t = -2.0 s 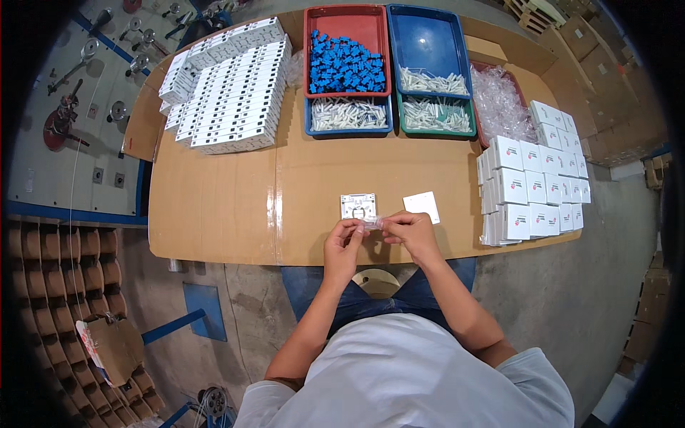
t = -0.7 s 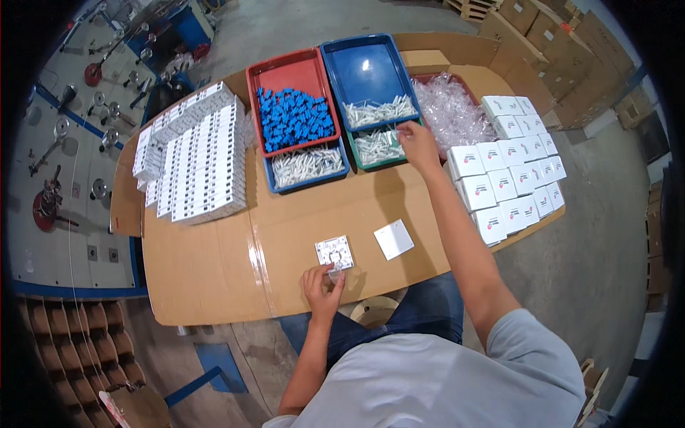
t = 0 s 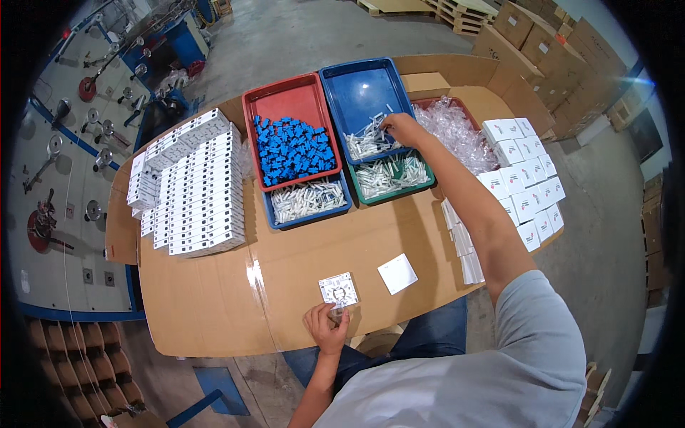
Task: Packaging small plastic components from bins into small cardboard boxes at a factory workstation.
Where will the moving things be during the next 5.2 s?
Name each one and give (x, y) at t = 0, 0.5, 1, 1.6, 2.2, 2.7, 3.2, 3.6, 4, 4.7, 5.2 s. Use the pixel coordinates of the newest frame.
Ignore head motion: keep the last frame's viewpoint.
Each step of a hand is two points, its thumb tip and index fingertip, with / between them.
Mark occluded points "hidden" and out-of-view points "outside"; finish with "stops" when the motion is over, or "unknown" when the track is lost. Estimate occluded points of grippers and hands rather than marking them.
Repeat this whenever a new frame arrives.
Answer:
right hand: (388, 131)/(382, 128) (382, 141)/(379, 136) (382, 138)/(377, 133) (380, 130)/(381, 127) (390, 127)/(391, 127) (358, 227)/(356, 223) (345, 295)/(345, 293) (387, 193)/(387, 192) (396, 177)/(396, 176) (401, 162)/(404, 160) (345, 298)/(344, 294)

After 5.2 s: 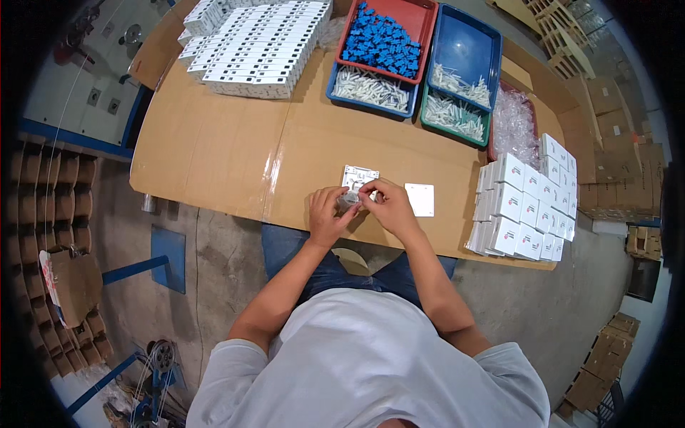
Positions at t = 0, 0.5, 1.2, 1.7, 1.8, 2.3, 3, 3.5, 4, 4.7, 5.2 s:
right hand: (362, 195)/(363, 191) (361, 191)/(362, 189) (392, 100)/(387, 100) (392, 100)/(391, 98) (393, 99)/(393, 96) (395, 99)/(396, 97) (361, 198)/(359, 194) (379, 183)/(378, 181) (474, 107)/(476, 105) (461, 112)/(464, 114) (358, 198)/(360, 194)

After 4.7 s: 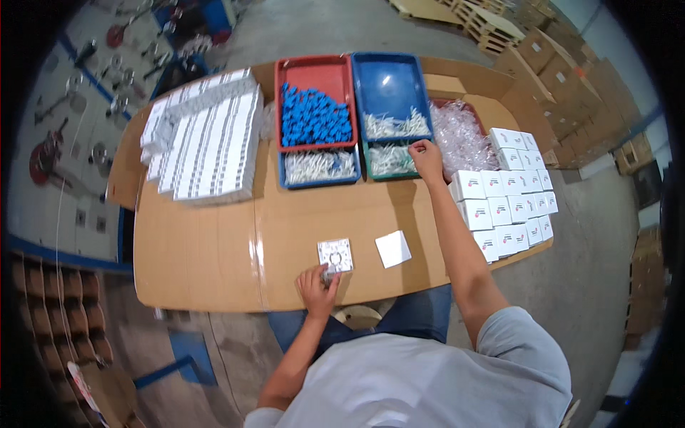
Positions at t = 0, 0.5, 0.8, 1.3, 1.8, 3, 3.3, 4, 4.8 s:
small clear plastic bag: (326, 277) (333, 269) (329, 271) (329, 274) (325, 274) (350, 269) (350, 271) (345, 265) (346, 265)
left hand: (337, 275)/(325, 267) (340, 272)/(329, 261) (337, 273)/(325, 264) (337, 273)/(326, 264) (333, 272)/(325, 263) (349, 262)/(366, 262) (344, 263)/(362, 263) (338, 260)/(342, 257) (341, 261)/(343, 256)
right hand: (409, 148)/(413, 148) (340, 264)/(340, 261) (339, 256)/(339, 254) (399, 162)/(404, 163) (407, 162)/(409, 162) (359, 261)/(357, 258) (356, 272)/(353, 268) (354, 265)/(353, 255) (357, 259)/(359, 253)

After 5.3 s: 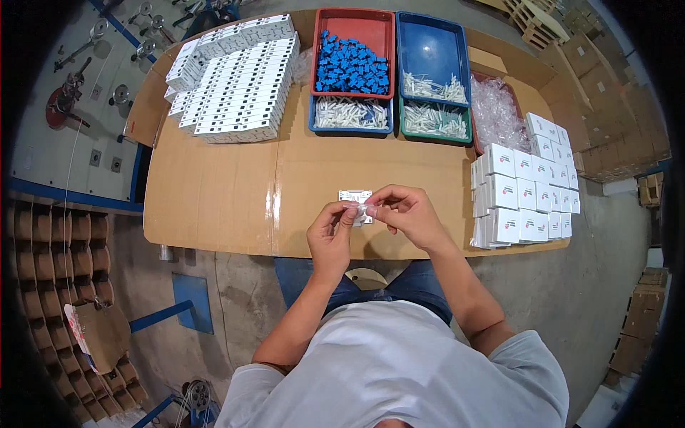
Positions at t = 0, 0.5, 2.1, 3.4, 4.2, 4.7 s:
small clear plastic bag: (362, 214) (361, 212) (358, 248) (358, 210) stops
left hand: (352, 210)/(353, 204) (352, 207)/(355, 202) (357, 252)/(354, 240) (357, 221)/(349, 209) (367, 226)/(341, 192) (369, 227)/(340, 196)
right hand: (369, 210)/(366, 205) (370, 208)/(368, 203) (371, 248)/(365, 244) (367, 206)/(367, 202) (379, 188)/(379, 184) (388, 67)/(386, 64)

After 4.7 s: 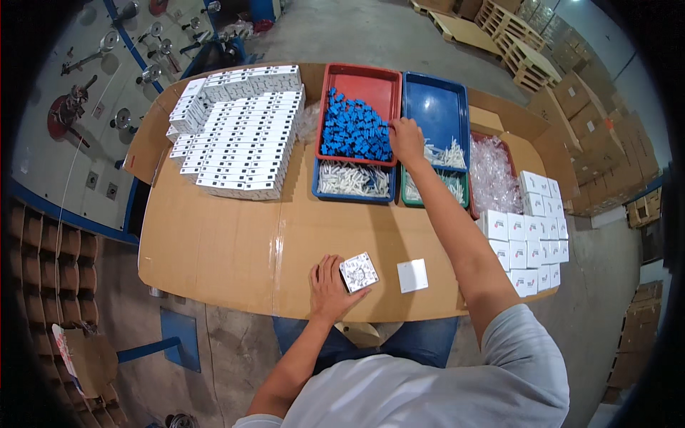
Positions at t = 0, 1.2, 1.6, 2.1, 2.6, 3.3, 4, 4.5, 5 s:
small blue plastic connector: hidden (366, 236) (348, 265) (346, 260) (349, 261) (351, 262) (347, 259) (345, 260) (340, 257)
right hand: (391, 130)/(389, 126) (372, 240)/(371, 233) (354, 270)/(347, 260) (354, 268)/(348, 261) (354, 269)/(352, 264) (354, 267)/(349, 257) (353, 271)/(346, 260) (409, 268)/(425, 254) (413, 271)/(417, 268)

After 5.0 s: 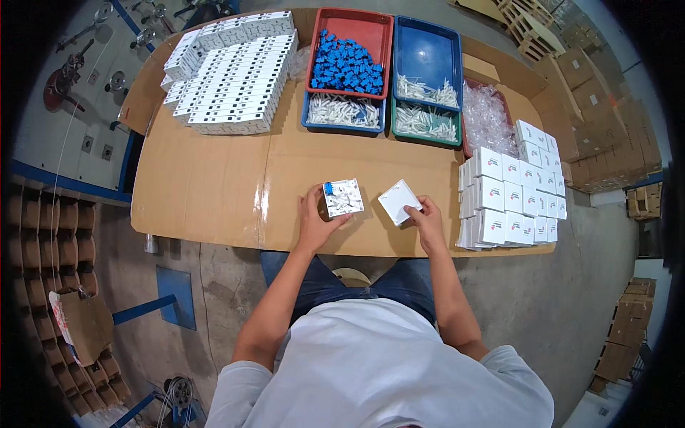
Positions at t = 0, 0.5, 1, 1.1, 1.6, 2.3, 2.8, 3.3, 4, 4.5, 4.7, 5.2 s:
small clear plastic bag: (344, 198) (338, 216) hidden hidden hidden hidden hidden hidden hidden hidden hidden hidden
white square plastic box base: (344, 198) (337, 215) (342, 211) (340, 212) (338, 215) (353, 209) (346, 214) (347, 212) (354, 195) (289, 57) (274, 32) (280, 31)
white square lid with logo: (400, 202) (394, 197) (340, 211) (339, 210) (335, 209) (352, 209) (351, 208) (351, 208) (343, 183) (268, 49) (258, 26) (264, 26)
small blue plastic connector: (329, 188) (330, 197) (341, 197) hidden hidden hidden hidden hidden hidden hidden hidden hidden
left hand: (348, 216)/(325, 186) (313, 207)/(336, 193) (327, 205)/(349, 197) (332, 205)/(355, 198) (327, 206)/(353, 197) (346, 218)/(347, 201) (344, 223)/(341, 206) (338, 209)/(341, 199) (277, 187)/(278, 182) (256, 189)/(243, 182) (260, 191)/(247, 184) (265, 194)/(245, 183)
right hand: (404, 207)/(408, 205) (416, 177)/(383, 178) (344, 232)/(349, 196) (342, 235)/(344, 200) (338, 238)/(339, 202) (363, 217)/(366, 195) (359, 225)/(362, 206) (359, 219)/(359, 200) (357, 195)/(354, 191) (291, 58)/(299, 51) (278, 37)/(288, 27) (270, 34)/(279, 29)

